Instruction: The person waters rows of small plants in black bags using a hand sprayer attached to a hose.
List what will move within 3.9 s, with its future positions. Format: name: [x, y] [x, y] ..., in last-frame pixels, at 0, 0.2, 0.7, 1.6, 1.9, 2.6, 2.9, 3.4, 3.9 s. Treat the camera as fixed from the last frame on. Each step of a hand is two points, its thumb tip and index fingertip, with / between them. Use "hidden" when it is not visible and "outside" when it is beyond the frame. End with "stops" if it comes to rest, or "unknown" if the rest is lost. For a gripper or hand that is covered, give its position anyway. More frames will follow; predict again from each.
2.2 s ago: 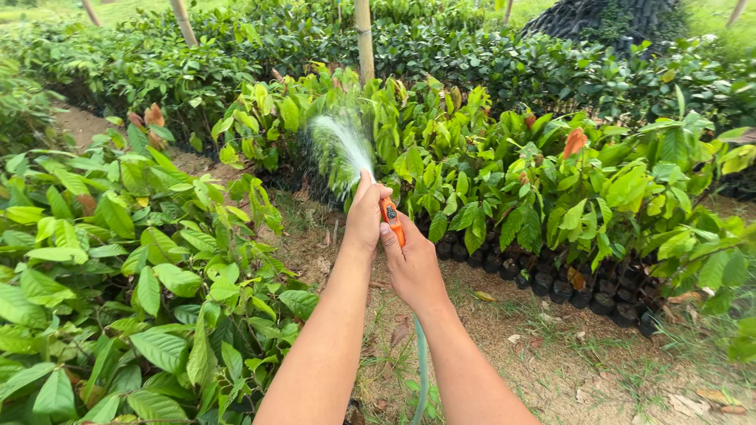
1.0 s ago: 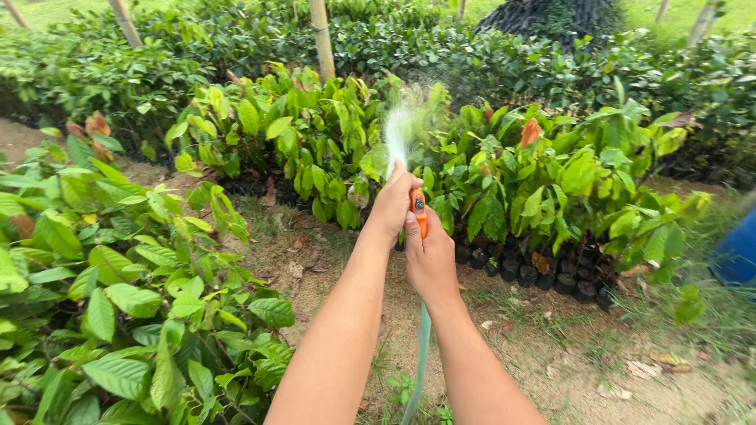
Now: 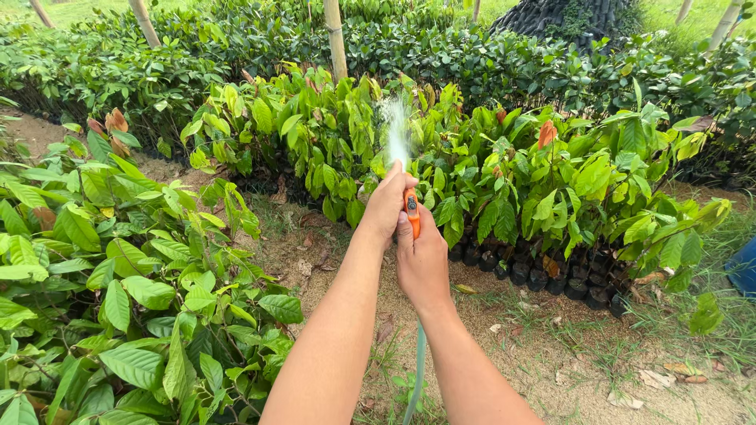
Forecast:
orange hand sprayer with green hose: [411, 208] [402, 206] [393, 209] [417, 243] [432, 238] [439, 241] [421, 248] [386, 287] outside
left hand: [410, 179]/[398, 164] [394, 180]/[389, 167] [386, 186]/[353, 176] [408, 210]/[371, 193] [422, 211]/[383, 192] [427, 211]/[392, 187] [404, 218]/[370, 196] [366, 260]/[329, 241] outside
right hand: [401, 212]/[408, 204] [394, 213]/[393, 210] [385, 218]/[386, 212] [407, 245]/[406, 228] [421, 244]/[421, 227] [431, 246]/[429, 225] [413, 255]/[409, 230] [379, 302]/[370, 278] outside

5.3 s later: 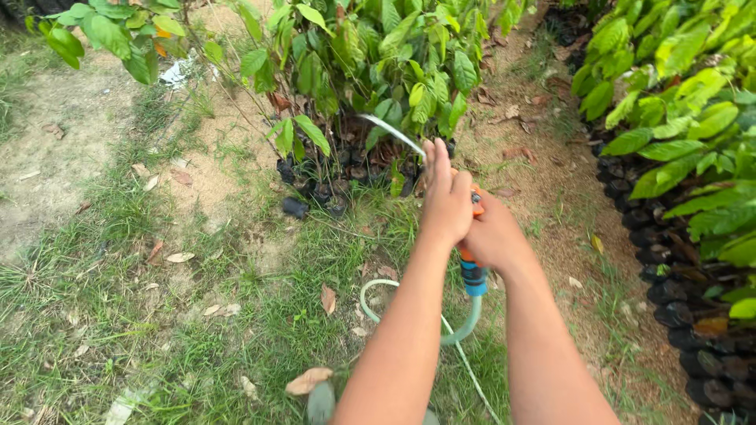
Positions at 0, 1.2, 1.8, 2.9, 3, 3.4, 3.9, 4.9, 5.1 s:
orange hand sprayer with green hose: [475, 213] [443, 247] [438, 231] [399, 216] [400, 216] [389, 218] [398, 229] [386, 227] [385, 226]
left hand: [462, 170]/[434, 138] [333, 202]/[312, 160] [313, 194]/[284, 148] [389, 208]/[391, 185] [388, 207]/[390, 185] [378, 210]/[382, 189] [386, 220]/[401, 191] [381, 205]/[392, 171] [377, 215]/[378, 164]
right hand: [450, 212]/[449, 208] [418, 243]/[426, 231] [415, 231]/[425, 216] [382, 227]/[398, 185] [383, 229]/[396, 186] [377, 224]/[382, 196] [382, 222]/[395, 206] [363, 230]/[373, 208] [361, 232]/[373, 208]

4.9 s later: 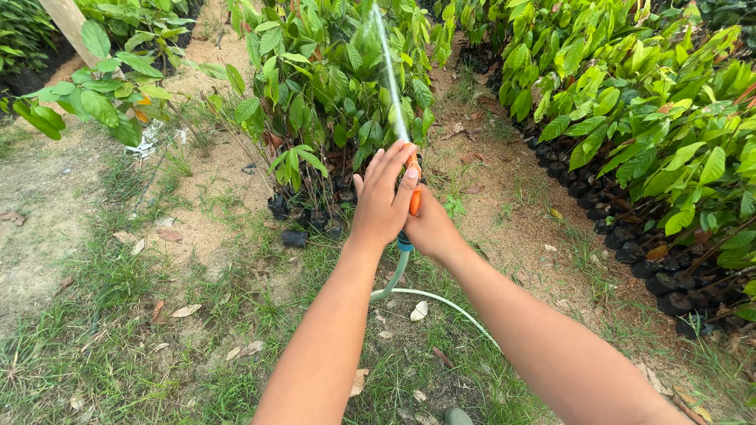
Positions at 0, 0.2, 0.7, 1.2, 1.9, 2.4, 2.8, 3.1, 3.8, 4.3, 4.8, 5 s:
orange hand sprayer with green hose: [415, 196] [414, 195] [410, 199] [413, 146] [365, 144] [347, 163] [374, 184] [344, 197] [326, 193] [307, 202] [302, 226] [301, 248]
seedling in a black bag: [294, 238] [294, 238] [294, 238] [294, 238] [294, 238] [294, 238] [294, 238] [294, 238] [276, 217] [272, 215] [266, 195] [329, 266]
left hand: [414, 172]/[413, 149] [413, 181]/[403, 144] [411, 183]/[386, 143] [355, 144]/[329, 122] [311, 154]/[292, 137] [336, 192]/[321, 171] [350, 263]/[348, 245] [355, 281]/[360, 260] [325, 219]/[322, 221] [285, 203]/[287, 202] [294, 206]/[285, 203] [296, 220]/[284, 216]
right hand: [394, 207]/[396, 191] [394, 208]/[396, 190] [399, 217]/[402, 203] [402, 167]/[406, 143] [352, 143]/[356, 133] [343, 142]/[344, 147] [365, 163]/[367, 171] [336, 181]/[341, 187] [316, 196]/[317, 182] [299, 210]/[297, 188] [288, 239]/[299, 206] [288, 265]/[301, 228]

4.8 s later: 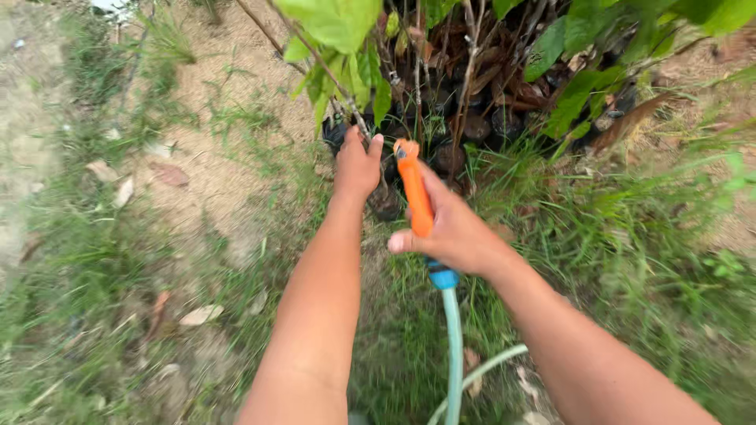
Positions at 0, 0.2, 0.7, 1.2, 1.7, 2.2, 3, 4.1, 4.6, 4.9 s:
orange hand sprayer with green hose: [419, 213] [425, 285] outside outside outside hidden hidden hidden hidden hidden
seedling in a black bag: [384, 201] [416, 293] stops
left hand: [378, 138]/[358, 128] [381, 168]/[357, 155] [510, 350]/[479, 301] outside outside unknown
right hand: [389, 249]/[409, 158] [400, 344]/[417, 220] outside/[537, 382] outside outside unknown

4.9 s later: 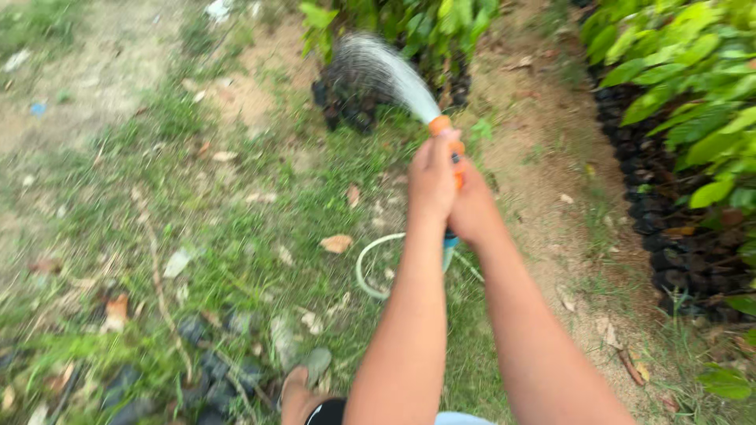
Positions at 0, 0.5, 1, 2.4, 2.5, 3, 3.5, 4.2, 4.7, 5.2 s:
orange hand sprayer with green hose: [455, 165] [447, 170] [446, 168] [511, 161] [511, 163] [488, 161] [470, 145] [403, 122] [389, 112] [397, 108]
left hand: [445, 136]/[458, 145] [434, 136]/[449, 140] [431, 136]/[446, 145] [524, 152]/[508, 149] [524, 151]/[507, 151] [501, 148]/[485, 149] [482, 131]/[469, 132] [410, 103]/[408, 109] [393, 101]/[395, 103] [402, 96]/[402, 99]
right hand: [430, 181]/[436, 162] [425, 181]/[429, 151] [426, 180]/[426, 162] [495, 176]/[486, 173] [494, 177]/[486, 174] [471, 177]/[463, 173] [454, 162]/[447, 158] [391, 139]/[390, 141] [377, 130]/[376, 131] [383, 124]/[383, 122]

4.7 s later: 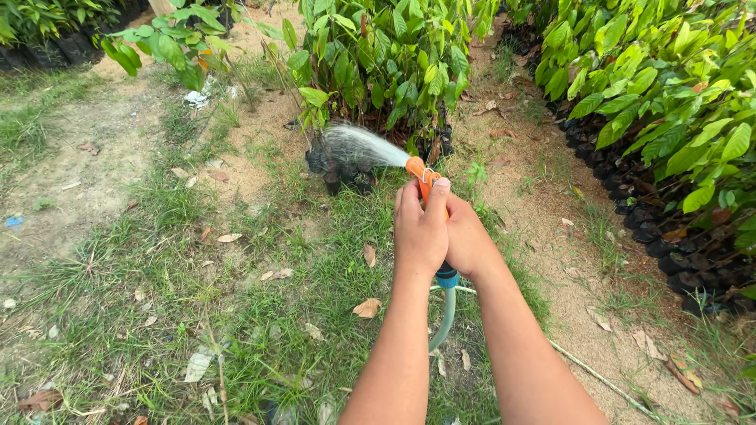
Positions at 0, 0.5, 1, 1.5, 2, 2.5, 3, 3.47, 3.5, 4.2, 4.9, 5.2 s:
orange hand sprayer with green hose: [430, 191] [436, 186] [440, 184] [448, 193] [485, 205] [485, 200] [477, 199] [486, 204] [486, 205] [492, 188] [497, 166] [501, 154]
left hand: [441, 183]/[432, 182] [446, 177]/[436, 177] [450, 175]/[440, 175] [458, 183]/[453, 188] [497, 195]/[487, 199] [503, 193]/[487, 192] [496, 192]/[478, 188] [465, 182]/[483, 186] [463, 181]/[483, 186] [499, 187]/[493, 164] [519, 170]/[501, 150] [518, 149]/[499, 137]
right hand: [420, 208]/[415, 208] [425, 202]/[420, 200] [429, 199]/[422, 197] [437, 211]/[432, 207] [474, 222]/[466, 219] [474, 219]/[467, 218] [466, 217]/[458, 213] [464, 215]/[461, 197] [464, 215]/[462, 194] [465, 210]/[469, 190] [470, 191]/[475, 171] [473, 171]/[478, 151]

